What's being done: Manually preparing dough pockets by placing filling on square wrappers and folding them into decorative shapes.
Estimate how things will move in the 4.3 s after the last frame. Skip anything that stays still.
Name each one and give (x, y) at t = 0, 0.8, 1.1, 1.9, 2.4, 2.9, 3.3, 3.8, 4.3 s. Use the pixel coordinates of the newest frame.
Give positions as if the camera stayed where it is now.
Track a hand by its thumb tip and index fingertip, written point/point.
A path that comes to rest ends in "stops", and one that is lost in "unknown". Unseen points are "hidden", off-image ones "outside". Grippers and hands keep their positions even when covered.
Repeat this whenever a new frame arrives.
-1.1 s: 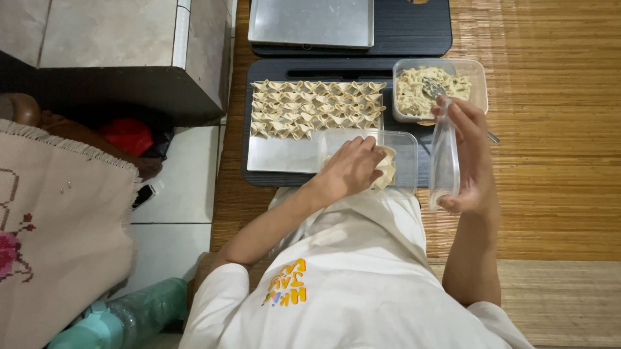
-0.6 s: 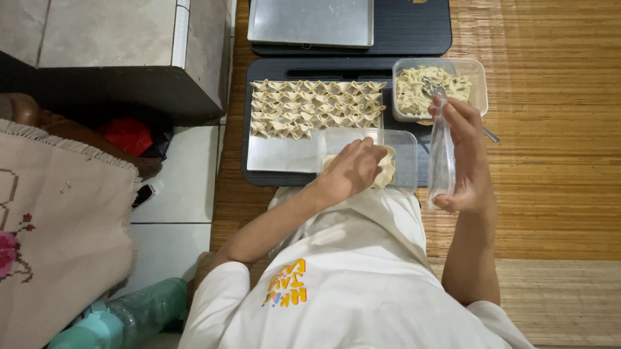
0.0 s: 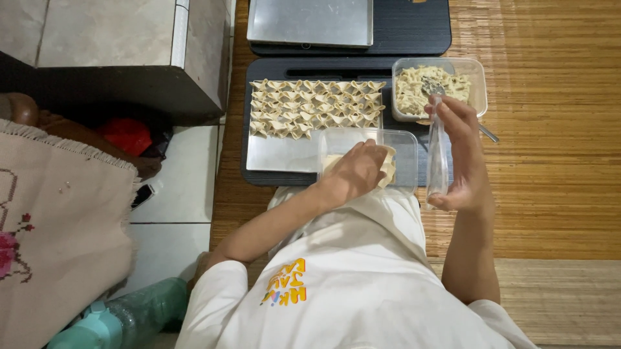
clear plastic lid: (437, 153) (436, 153) (436, 152) (431, 156) (412, 163) stops
clear plastic container of wrappers: (369, 161) (370, 161) (376, 163) (394, 166) (369, 162) stops
square dough wrapper: hidden hidden hidden hidden (344, 143) (342, 149) (341, 154) (339, 160) (334, 152)
left hand: (383, 174)/(382, 160) (377, 164)/(392, 145) (380, 167)/(393, 146) (376, 167)/(388, 148) (336, 145)/(340, 126) (341, 161)/(357, 131) (340, 163)/(353, 133) (337, 156)/(348, 121) (323, 139)/(315, 107)
right hand: (414, 204)/(435, 101) (415, 205)/(434, 101) (414, 204)/(434, 99) (396, 207)/(411, 116) (375, 206)/(382, 134) (370, 201)/(378, 134) (361, 205)/(365, 140) (359, 202)/(363, 140) (358, 199)/(362, 137)

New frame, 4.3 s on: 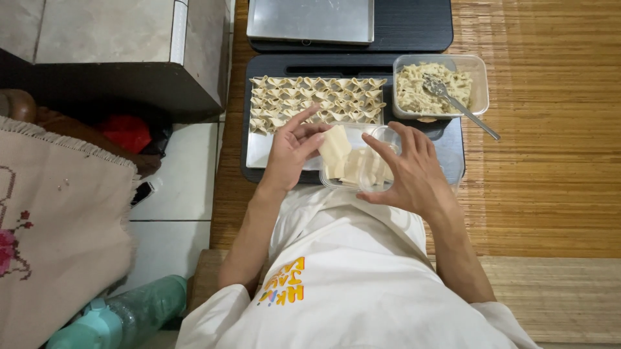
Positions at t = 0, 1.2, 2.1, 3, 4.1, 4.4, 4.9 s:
clear plastic lid: (408, 160) (408, 158) (409, 158) (388, 157) (375, 158) stops
square dough wrapper: (335, 149) (343, 148) (330, 152) (307, 160) stops
left hand: (324, 136)/(316, 104) (338, 135)/(338, 108) (342, 138)/(349, 118) (315, 155)/(323, 127) (332, 155)/(325, 141) stops
right hand: (359, 196)/(363, 135) (355, 192)/(363, 133) (356, 192)/(365, 134) (343, 195)/(341, 138) (323, 195)/(320, 132) (324, 195)/(324, 132) (400, 170)/(416, 133)

